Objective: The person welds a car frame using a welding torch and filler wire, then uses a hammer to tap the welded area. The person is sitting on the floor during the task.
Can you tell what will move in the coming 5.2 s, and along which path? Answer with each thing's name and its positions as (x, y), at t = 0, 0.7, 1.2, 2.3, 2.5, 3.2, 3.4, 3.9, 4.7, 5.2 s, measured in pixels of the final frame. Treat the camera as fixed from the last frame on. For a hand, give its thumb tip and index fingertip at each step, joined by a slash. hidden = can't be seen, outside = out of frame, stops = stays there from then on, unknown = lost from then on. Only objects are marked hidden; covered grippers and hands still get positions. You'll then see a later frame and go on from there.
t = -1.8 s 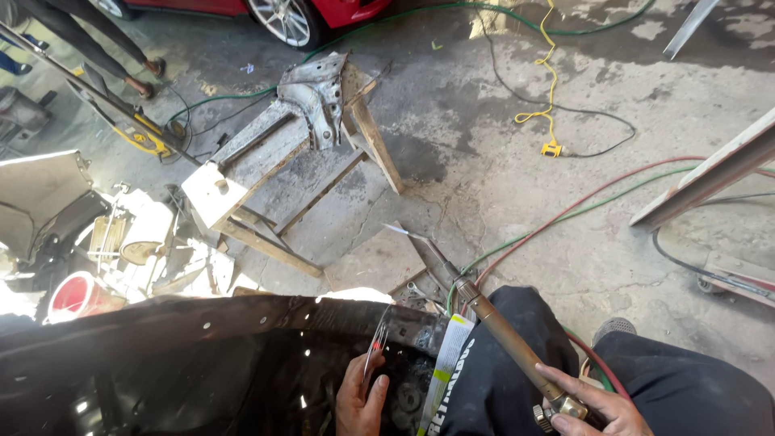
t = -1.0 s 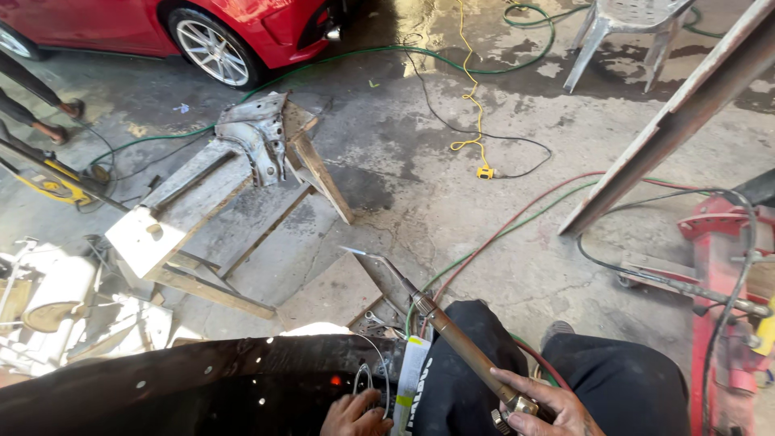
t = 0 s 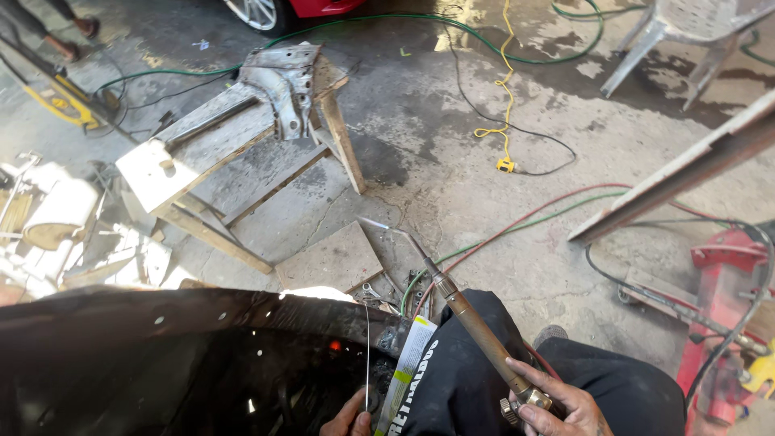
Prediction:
brass welding torch: (475, 327) (484, 331) (428, 209) (399, 380) (374, 373) (383, 371) (381, 372) (386, 370) (388, 366) (394, 364)
thin filler wire: (367, 369) (364, 365) (370, 401) (296, 428) stops
left hand: (369, 399)/(368, 373) (347, 396)/(357, 387) (362, 422)/(368, 416) outside outside outside stops
right hand: (529, 411)/(515, 368) (555, 407)/(537, 362) (464, 249)/(458, 221) outside/(455, 396) (422, 431)/(408, 387) (434, 431)/(419, 388) (432, 432)/(416, 388) (439, 428)/(425, 385) (444, 427)/(430, 381) (447, 410)/(436, 378)

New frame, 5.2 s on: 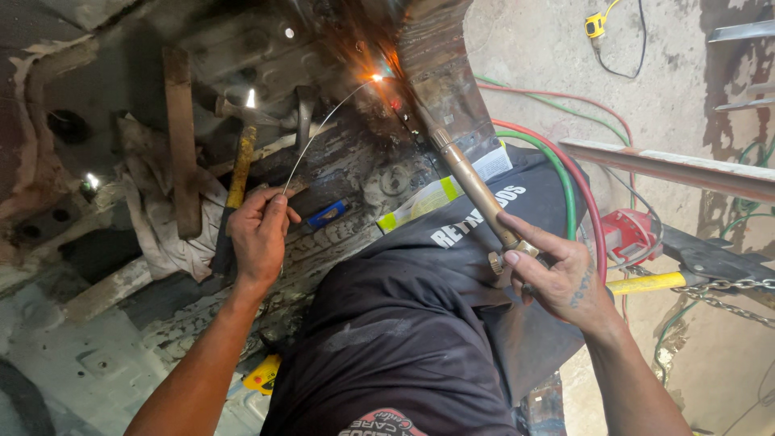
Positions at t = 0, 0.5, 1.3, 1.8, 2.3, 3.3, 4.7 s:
brass welding torch: (466, 177) (467, 177) (462, 175) (459, 182) (457, 197) (418, 270) (489, 182)
thin filler wire: (298, 160) (299, 159) (298, 157) (298, 157) (289, 155) (295, 174) (342, 175)
left hand: (280, 196)/(293, 191) (281, 194)/(294, 190) (280, 197)/(291, 192) (276, 200)/(288, 198) (266, 196)/(280, 195) (285, 247)/(278, 220) (304, 241)/(304, 235)
right hand: (509, 256)/(502, 218) (511, 257)/(504, 219) (504, 258)/(497, 219) (500, 264)/(493, 226) (498, 281)/(489, 237) (510, 357)/(486, 295) (532, 276)/(523, 231)

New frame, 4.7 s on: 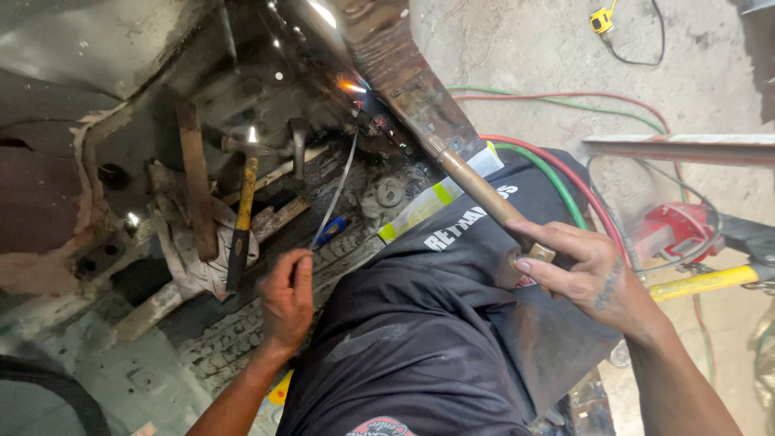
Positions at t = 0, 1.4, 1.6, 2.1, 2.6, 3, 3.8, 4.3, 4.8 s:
brass welding torch: (469, 182) (451, 177) (451, 177) (454, 179) (453, 177) (453, 177) (437, 231) (348, 278) (294, 252)
thin filler wire: (339, 194) (299, 180) (300, 180) (299, 181) (298, 181) (298, 182) (324, 208) (331, 200) (331, 200)
left hand: (308, 258)/(310, 252) (287, 219)/(299, 220) (289, 221)/(299, 220) (288, 218)/(300, 218) (287, 217)/(298, 218) (287, 215)/(298, 217) (312, 254)/(306, 240) (440, 298)/(449, 299) (406, 278)/(403, 276)
right hand: (523, 269)/(510, 226) (505, 251)/(497, 216) (504, 251)/(496, 216) (509, 250)/(501, 215) (508, 247)/(499, 214) (508, 248)/(499, 215) (542, 320)/(516, 252) (448, 317)/(407, 273) (396, 281)/(372, 252)

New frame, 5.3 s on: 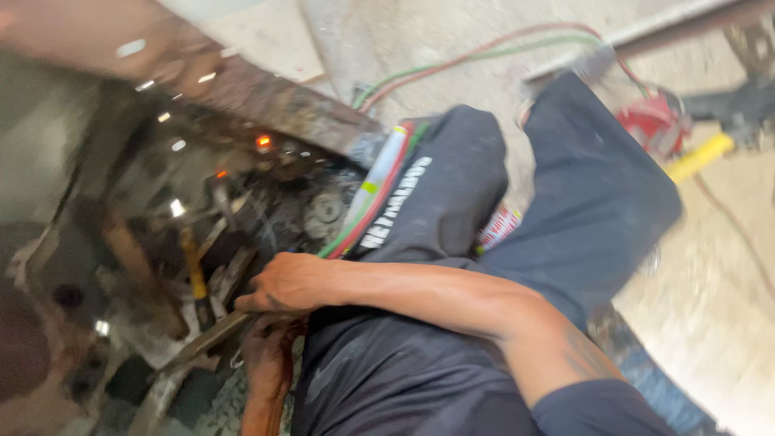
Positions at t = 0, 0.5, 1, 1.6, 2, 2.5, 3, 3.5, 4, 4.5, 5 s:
brass welding torch: (220, 332) (209, 329) (282, 306) stops
left hand: (279, 310)/(285, 304) (270, 302)/(248, 303) (442, 131)/(439, 121) (455, 151)/(461, 133) (430, 159)/(430, 145) (426, 156)/(425, 147) (441, 136)/(448, 127) (456, 132)/(442, 139) (443, 163)/(433, 153) (184, 229)/(130, 227) (159, 259)/(59, 261)
right hand: (255, 331)/(230, 310) (411, 220)/(402, 168) (612, 257)/(618, 246) (570, 274)/(576, 256) (573, 305)/(567, 280) (561, 310)/(557, 286) (584, 265)/(581, 247) (630, 209)/(615, 212) (643, 42)/(623, 46) (574, 7)/(556, 13) outside

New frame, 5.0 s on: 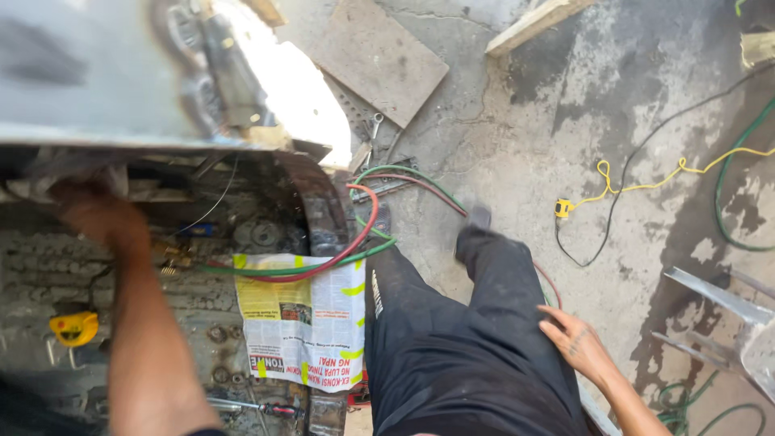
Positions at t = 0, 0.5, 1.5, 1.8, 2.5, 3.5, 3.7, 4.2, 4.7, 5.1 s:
yellow-handled hammer: hidden hidden (497, 264) (492, 262) (475, 303) (547, 193) (513, 194) (448, 118) (418, 90) (411, 85)
long screwdriver: (260, 408) (260, 408) (260, 408) (260, 408) (249, 420) (494, 292) (458, 217) (392, 185) (381, 169) (345, 167)
right hand: (533, 313)/(532, 295) (523, 226)/(508, 205) (518, 275)/(502, 259) (521, 272)/(505, 251) (525, 300)/(518, 283) (596, 187)/(579, 180) (557, 194)/(545, 189) (460, 134)/(464, 130) (423, 102)/(424, 95) (416, 91)/(411, 90)

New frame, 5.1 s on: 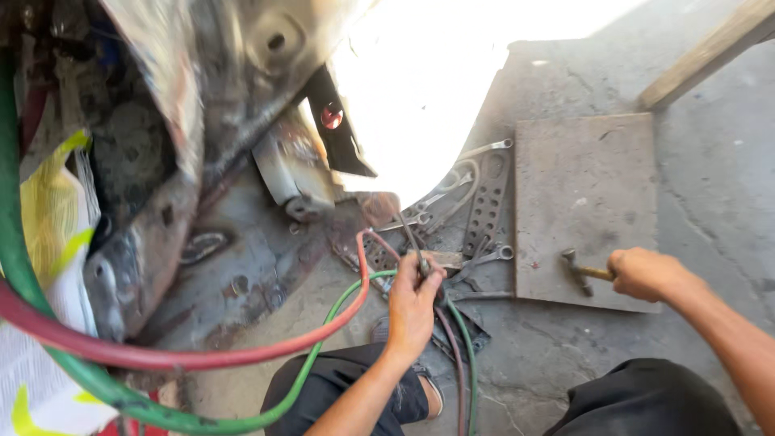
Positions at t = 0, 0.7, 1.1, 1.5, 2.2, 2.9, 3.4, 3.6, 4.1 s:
yellow-handled hammer: (598, 274) (538, 255) (512, 247) (479, 237) (449, 245) (423, 235) (425, 237) (421, 235) (421, 230)
long screwdriver: (414, 246) (383, 214) (381, 197) (378, 189) (386, 187) (376, 166) (353, 153) (347, 147) (344, 148)
left hand: (441, 268)/(436, 254) (417, 238)/(411, 231) (414, 217)/(408, 211) (418, 207)/(406, 206) (412, 193)/(397, 192) (406, 180)/(405, 174) (382, 173)/(367, 156) (371, 158)/(361, 145) (368, 159)/(357, 147)

